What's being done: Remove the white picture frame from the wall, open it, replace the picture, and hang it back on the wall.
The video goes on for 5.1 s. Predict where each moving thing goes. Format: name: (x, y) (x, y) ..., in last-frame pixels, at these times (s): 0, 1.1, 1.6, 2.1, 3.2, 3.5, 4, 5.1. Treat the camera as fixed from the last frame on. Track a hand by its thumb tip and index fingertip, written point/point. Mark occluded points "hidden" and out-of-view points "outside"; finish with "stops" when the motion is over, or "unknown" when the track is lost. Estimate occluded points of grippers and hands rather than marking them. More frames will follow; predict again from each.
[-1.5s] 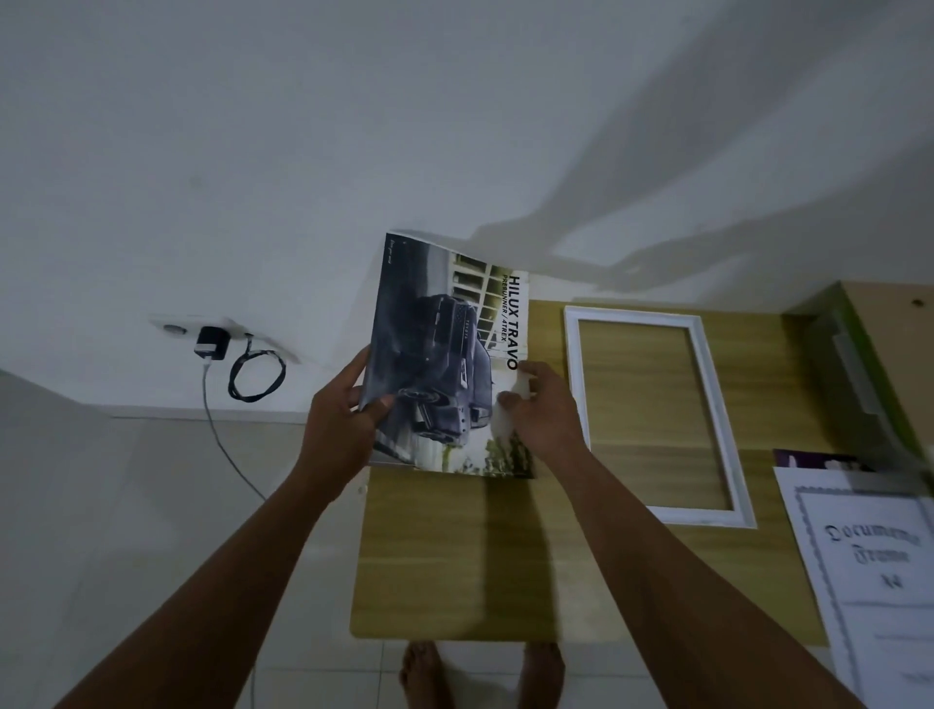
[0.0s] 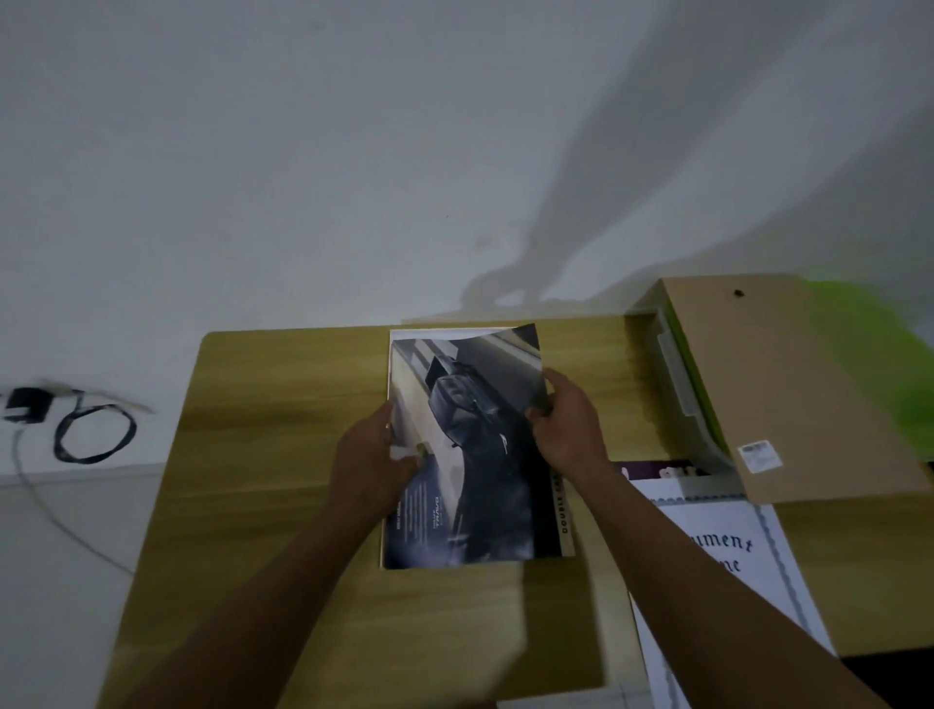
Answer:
car picture print: (473, 446) (467, 437) (472, 437) (475, 440) (435, 421) (435, 421) (435, 421) hidden
brown backing board: (788, 387) (788, 387) (788, 387) (788, 387) (756, 385) (738, 397) (556, 415) (480, 446)
left hand: (429, 450)/(405, 405) (453, 474)/(428, 412) (465, 509)/(441, 419) (487, 464)/(459, 406) (772, 434)/(718, 380) (733, 450)/(684, 378) (507, 459)/(496, 387) (440, 450)/(409, 417)
right hand: (532, 409)/(537, 373) (499, 436)/(513, 383) (507, 472)/(517, 401) (544, 450)/(557, 398) (855, 421)/(874, 388) (846, 436)/(860, 369) (639, 459)/(659, 399) (532, 482)/(561, 413)

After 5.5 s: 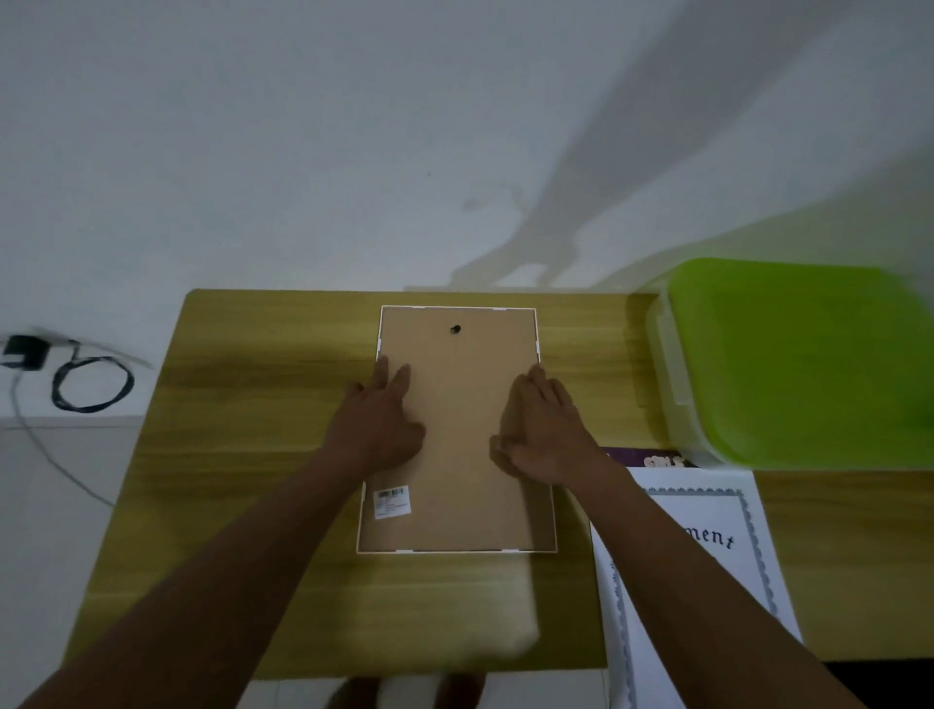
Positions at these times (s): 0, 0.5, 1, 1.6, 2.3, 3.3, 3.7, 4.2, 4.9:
car picture print: hidden hidden hidden hidden hidden hidden (529, 332) (590, 402) hidden
white picture frame: (458, 427) (458, 427) (458, 427) (458, 427) (445, 444) (365, 492) hidden hidden hidden
brown backing board: (458, 427) (457, 426) (456, 421) (454, 429) (451, 425) (431, 388) hidden hidden hidden
left hand: (425, 425)/(406, 362) (436, 425)/(431, 346) (427, 427)/(429, 368) (434, 491)/(423, 403) (405, 478)/(376, 441) (384, 455)/(351, 340) (423, 559)/(471, 458) (272, 323)/(228, 23) unknown
right hand: (495, 441)/(521, 372) (489, 441)/(482, 349) (490, 442)/(502, 377) (488, 521)/(497, 413) (496, 481)/(533, 405) (484, 378)/(516, 347) (519, 387)/(537, 355) (914, 506)/outside unknown

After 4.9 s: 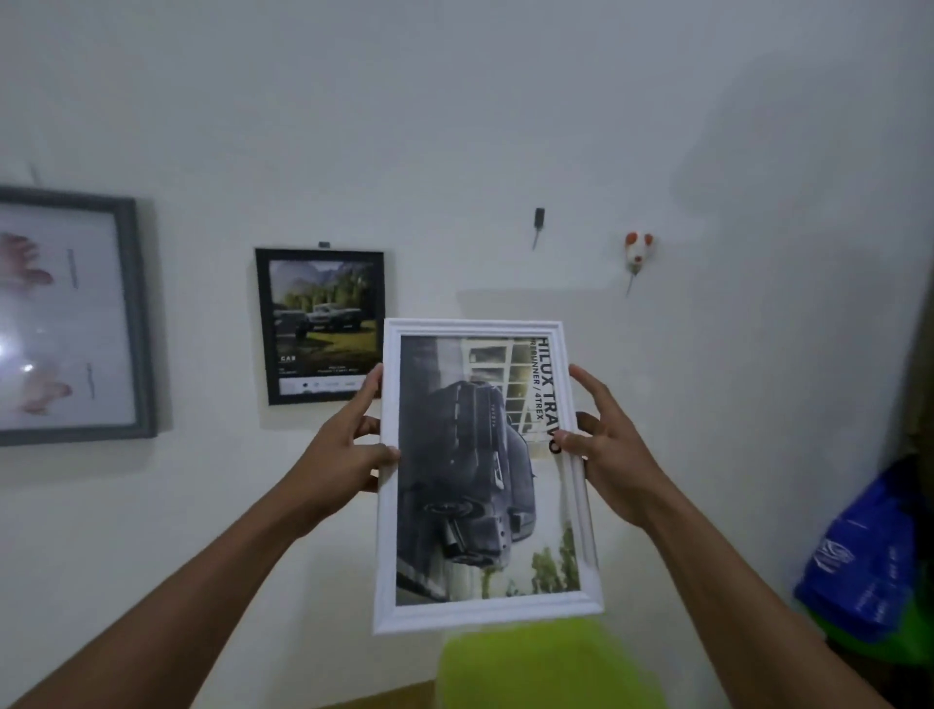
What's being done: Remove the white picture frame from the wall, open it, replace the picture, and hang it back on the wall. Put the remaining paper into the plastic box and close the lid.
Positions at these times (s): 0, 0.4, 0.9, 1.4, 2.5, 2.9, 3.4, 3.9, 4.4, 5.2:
car picture print: (485, 468) (533, 369) (523, 325) stops
white picture frame: (485, 472) (539, 369) (529, 325) (526, 333) stops
left hand: (404, 445)/(384, 359) (490, 343)/(484, 273) (493, 303)/(490, 240) (492, 314)/(491, 255) (486, 314)/(481, 263) (488, 318)/(479, 268) (490, 316)/(479, 265) (499, 316)/(481, 264) (498, 325)/(468, 279) (501, 603)/(478, 588)
right hand: (556, 437)/(564, 369) (607, 344)/(622, 284) (592, 305)/(606, 252) (590, 311)/(604, 262) (586, 312)/(604, 275) (589, 310)/(608, 273) (590, 310)/(609, 275) (590, 307)/(609, 275) (589, 320)/(611, 288) (592, 591)/(604, 565)

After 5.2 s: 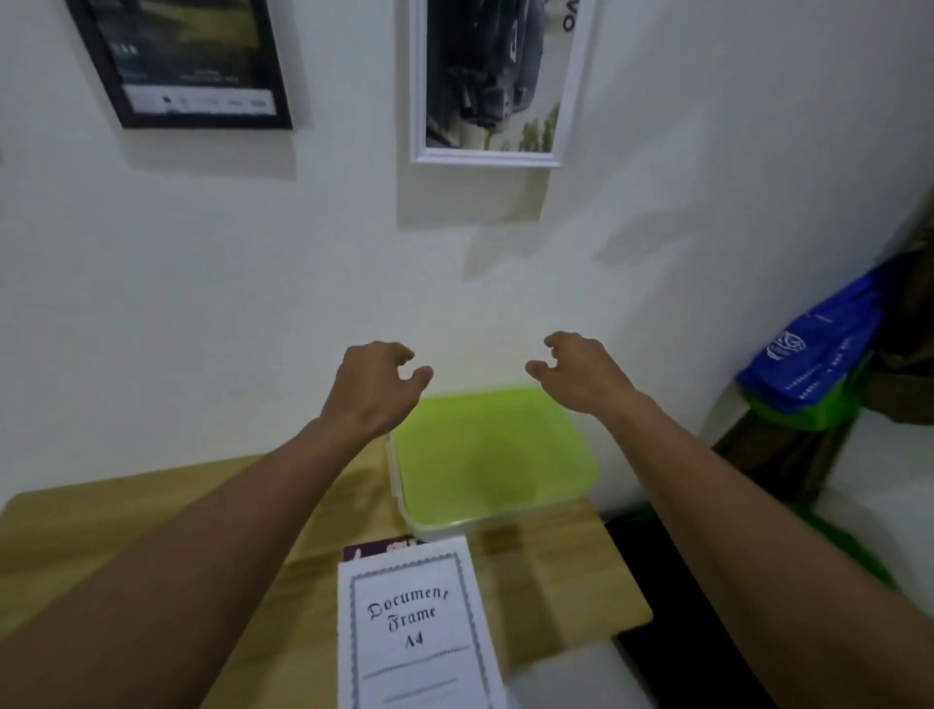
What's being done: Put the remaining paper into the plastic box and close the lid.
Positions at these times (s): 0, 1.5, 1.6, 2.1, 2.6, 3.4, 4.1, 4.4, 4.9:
green plastic lid: (492, 455) (460, 438) (426, 443) (204, 525) (185, 542) stops
left hand: (429, 367)/(410, 354) (390, 466)/(364, 438) (353, 475)/(327, 443) (93, 572)/(82, 535) (92, 588)/(62, 561) (290, 622)/(279, 601) (381, 696)/(363, 667) (380, 691)/(361, 661) (394, 698)/(353, 644)
right hand: (531, 360)/(550, 339) (527, 455)/(553, 439) (507, 459)/(533, 432) (289, 536)/(336, 485) (255, 555)/(282, 528) (389, 599)/(419, 570) (443, 651)/(467, 634) (454, 639)/(472, 605) (456, 642)/(482, 589)

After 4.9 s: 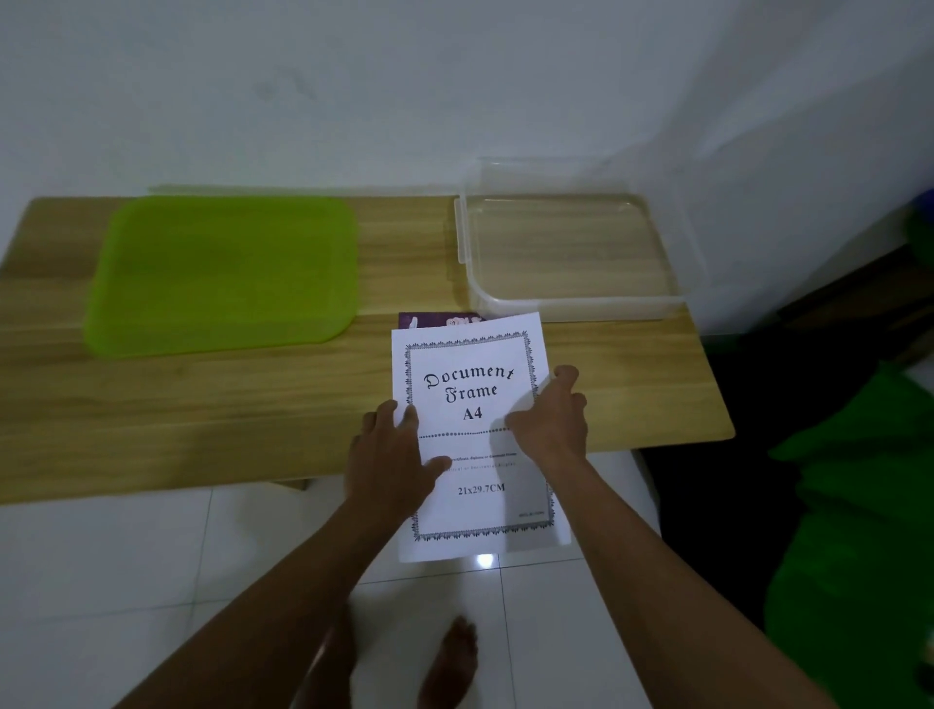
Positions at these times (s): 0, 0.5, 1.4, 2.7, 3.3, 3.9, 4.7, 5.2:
Document Frame paper with purple sheet: (474, 431) (472, 438) (482, 457) (595, 261) (598, 240) (574, 261) stops
left hand: (451, 455)/(410, 402) (440, 453)/(408, 405) (427, 446)/(422, 435) (507, 280)/(499, 203) (526, 306)/(481, 211) (527, 300)/(487, 186) (474, 232)/(422, 193) (211, 246)/(185, 223)
right hand: (519, 419)/(553, 376) (528, 410)/(538, 381) (531, 434)/(525, 403) (647, 236)/(637, 165) (608, 190)/(558, 157) (570, 214)/(536, 188) (527, 178)/(524, 167) (321, 229)/(342, 218)

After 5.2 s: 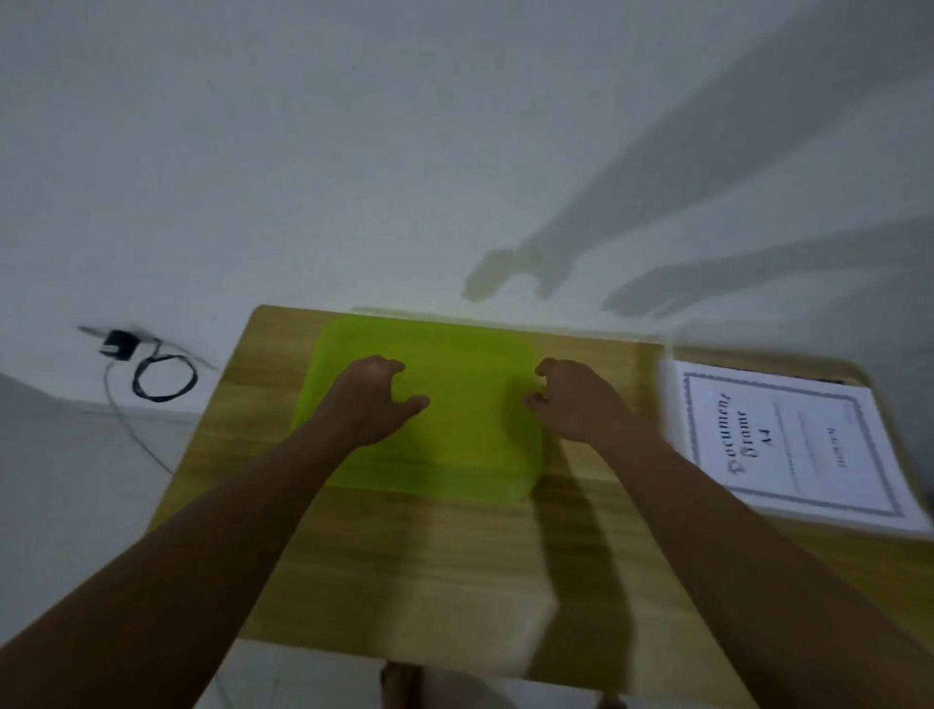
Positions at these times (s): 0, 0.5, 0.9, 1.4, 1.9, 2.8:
green plastic lid: (430, 408) (420, 407) (422, 391) (614, 409) (821, 441) (824, 430)
left hand: (426, 402)/(399, 368) (345, 412)/(313, 379) (342, 399)/(309, 353) (493, 403)/(477, 337) (724, 438)/(669, 374) (736, 426)/(689, 378)
right hand: (528, 392)/(543, 376) (495, 417)/(531, 400) (515, 406)/(558, 378) (750, 433)/(771, 388) outside outside

